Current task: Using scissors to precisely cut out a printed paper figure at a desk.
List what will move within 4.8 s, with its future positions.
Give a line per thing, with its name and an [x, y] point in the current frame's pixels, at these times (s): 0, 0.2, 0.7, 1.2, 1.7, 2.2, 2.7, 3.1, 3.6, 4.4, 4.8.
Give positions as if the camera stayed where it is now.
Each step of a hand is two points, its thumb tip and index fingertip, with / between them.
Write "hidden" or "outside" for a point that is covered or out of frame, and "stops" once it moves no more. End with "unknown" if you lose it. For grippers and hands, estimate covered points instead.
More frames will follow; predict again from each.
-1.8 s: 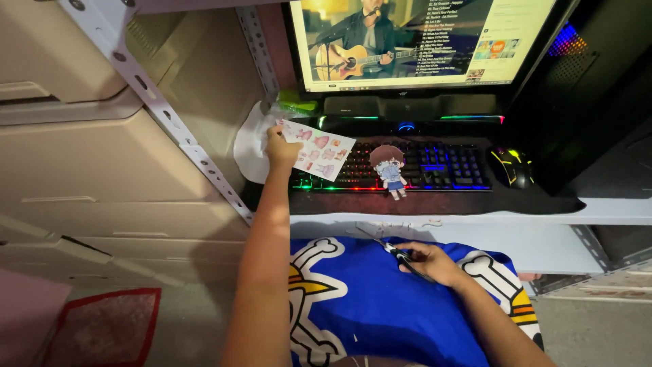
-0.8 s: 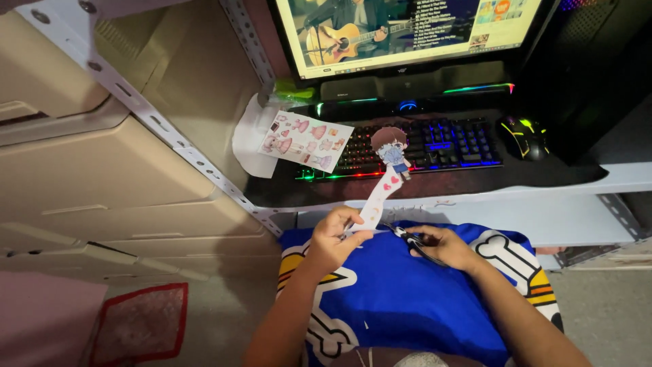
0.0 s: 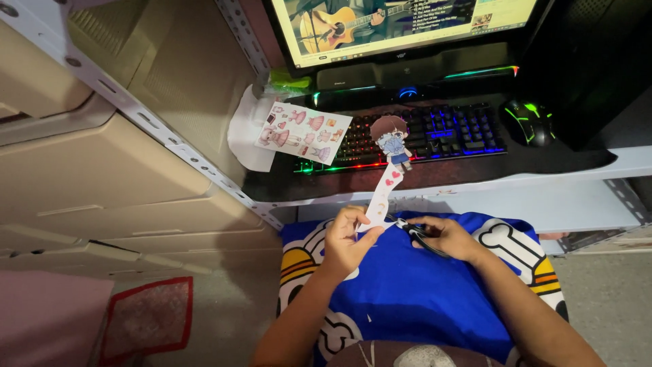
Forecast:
black-handled scissors: [412, 230] [410, 230] [410, 228] [409, 230] [409, 229] [409, 229] [410, 228] [410, 228] [413, 223] [444, 219] [448, 219]
paper strip with hearts: [381, 199] [377, 198] [368, 205] [367, 209] [368, 209] [366, 210] [368, 210] [369, 205] [381, 206] hidden hidden
left hand: [381, 232]/[367, 224] [382, 231]/[366, 225] [380, 235]/[361, 235] [382, 239]/[361, 243] [382, 238]/[362, 243] [380, 239]/[361, 243] [382, 238]/[362, 244] [379, 239]/[362, 239] [383, 199]/[383, 196] [329, 198]/[324, 193] [287, 145]/[272, 143]
right hand: [413, 245]/[404, 222] [413, 244]/[404, 223] [413, 244]/[404, 223] [413, 244]/[403, 223] [412, 244]/[403, 223] [413, 244]/[403, 222] [413, 244]/[404, 223] [414, 242]/[404, 222] [412, 235]/[410, 221] [438, 211]/[441, 216] [440, 212]/[445, 216]

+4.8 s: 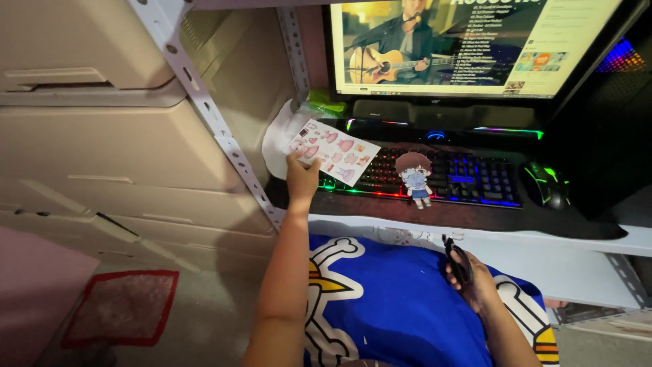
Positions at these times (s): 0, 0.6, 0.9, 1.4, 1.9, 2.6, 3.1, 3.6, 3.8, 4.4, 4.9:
black-handled scissors: [456, 259] [480, 266] [486, 283] hidden hidden [453, 290] [452, 289] [440, 296] [440, 297] [436, 295] [434, 297]
printed paper doll outfit sheet: [335, 152] [368, 156] [414, 198] [411, 190] [399, 176] [399, 188] [387, 179] [398, 175] [400, 175] [391, 173] [397, 174]
left hand: [318, 159]/[303, 155] [358, 195]/[352, 170] [391, 228]/[391, 202] [392, 233]/[377, 195] [398, 235]/[367, 187] [410, 249]/[366, 202] [392, 240]/[357, 200] [402, 245]/[371, 190] [401, 245]/[390, 204] [402, 249]/[390, 207] [406, 250]/[390, 204]
right hand: [450, 251]/[454, 256] [489, 255]/[467, 251] [501, 294]/[469, 273] unknown

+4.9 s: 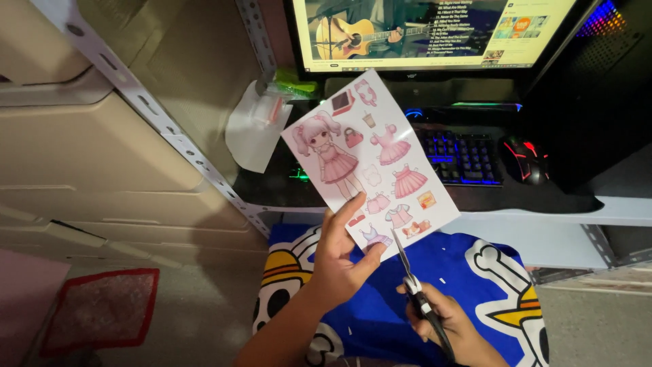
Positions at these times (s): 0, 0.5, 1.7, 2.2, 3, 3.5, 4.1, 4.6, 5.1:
black-handled scissors: [416, 291] [438, 286] [415, 275] [418, 281] [415, 279] [415, 289] stops
printed paper doll outfit sheet: [370, 165] [379, 167] [386, 187] [393, 193] [399, 197] [399, 182] [411, 206] [408, 212] [403, 212]
left hand: [384, 248]/[363, 199] [352, 215]/[351, 191] [392, 242]/[385, 225] [393, 250]/[385, 234] [389, 249]/[381, 234] [381, 229]/[379, 212] [378, 246]/[388, 223] [376, 251]/[390, 227] [383, 255]/[391, 228]
right hand: [419, 325]/[398, 289] [436, 321]/[421, 283] [422, 312]/[395, 263] [415, 318]/[396, 271] [409, 316]/[397, 275] [430, 318]/[391, 287] [427, 323]/[395, 288] [417, 324]/[398, 293] [422, 327]/[397, 292]

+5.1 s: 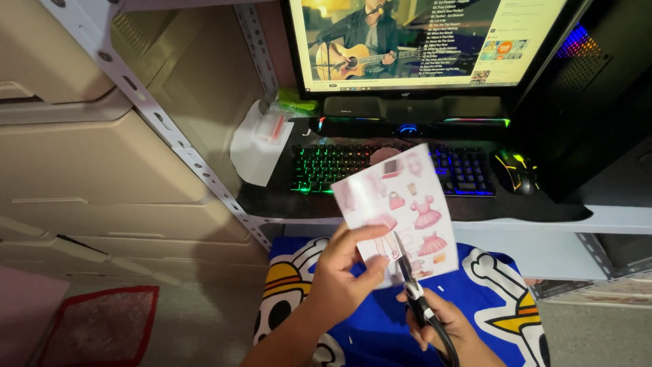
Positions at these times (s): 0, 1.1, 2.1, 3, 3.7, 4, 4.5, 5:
black-handled scissors: [416, 296] [431, 296] [434, 301] [440, 295] [440, 294] [440, 295] [434, 297] [437, 300]
printed paper doll outfit sheet: [397, 216] [418, 228] [415, 225] [431, 247] [436, 252] [437, 252] [428, 256] [424, 259]
left hand: [380, 257]/[387, 231] [406, 270]/[405, 242] [406, 276]/[407, 251] [403, 269]/[410, 252] [403, 273]/[411, 253] [407, 276]/[415, 256] [407, 256]/[407, 236] [407, 261]/[406, 239]
right hand: [419, 329]/[395, 296] [444, 329]/[393, 279] [441, 326]/[401, 273] [456, 335]/[415, 297] [457, 335]/[414, 297] [460, 333]/[415, 301] [449, 338]/[409, 296] [456, 337]/[399, 289]

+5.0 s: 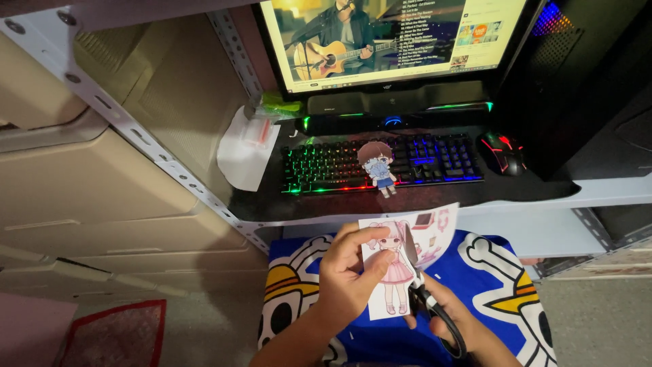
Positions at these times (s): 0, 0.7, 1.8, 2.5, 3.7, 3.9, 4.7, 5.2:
black-handled scissors: [422, 288] [437, 300] [425, 243] [419, 235] [414, 284] [414, 284] [420, 286] [420, 286]
printed paper doll outfit sheet: [405, 250] [410, 247] [416, 241] [416, 239] [411, 252] [408, 254] [411, 260] [413, 260]
left hand: [390, 253]/[387, 231] [395, 262]/[390, 239] [391, 271]/[390, 250] [390, 271]/[390, 253] [378, 256]/[370, 235] [378, 256]/[371, 233] [383, 265]/[382, 242] [386, 268]/[386, 246]
right hand: [440, 323]/[387, 281] [450, 321]/[395, 291] [422, 319]/[399, 314] [415, 310]/[402, 317] [412, 315]/[399, 301] [415, 318]/[397, 294] [422, 321]/[399, 289] [427, 323]/[398, 284]

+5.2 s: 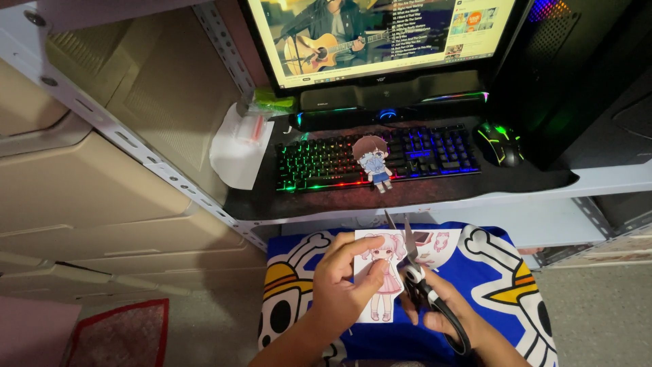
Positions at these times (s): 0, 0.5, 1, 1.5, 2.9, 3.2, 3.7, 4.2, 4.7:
black-handled scissors: [418, 280] [418, 281] [415, 278] [413, 276] [400, 270] [390, 271] [419, 259] [405, 263] [399, 270]
printed paper doll outfit sheet: [410, 255] [410, 255] [406, 252] [402, 252] [398, 257] [398, 254] [291, 180] [275, 154] [275, 154]
pink-haired girl paper cutout: hidden hidden hidden hidden hidden [364, 268] [251, 173] [229, 135] [363, 193]
left hand: [382, 263]/[382, 241] [383, 265]/[382, 242] [385, 264]/[379, 239] [385, 263]/[377, 240] [386, 282]/[394, 275] [377, 285]/[383, 277] [288, 201]/[279, 193] [243, 146]/[243, 151] [379, 225]/[344, 171]
right hand: [425, 317]/[395, 279] [425, 314]/[396, 283] [423, 314]/[393, 284] [419, 310]/[390, 273] [403, 299]/[392, 298] [397, 299]/[383, 293] [424, 282]/[397, 258] [404, 277]/[391, 263] [401, 287]/[386, 272]

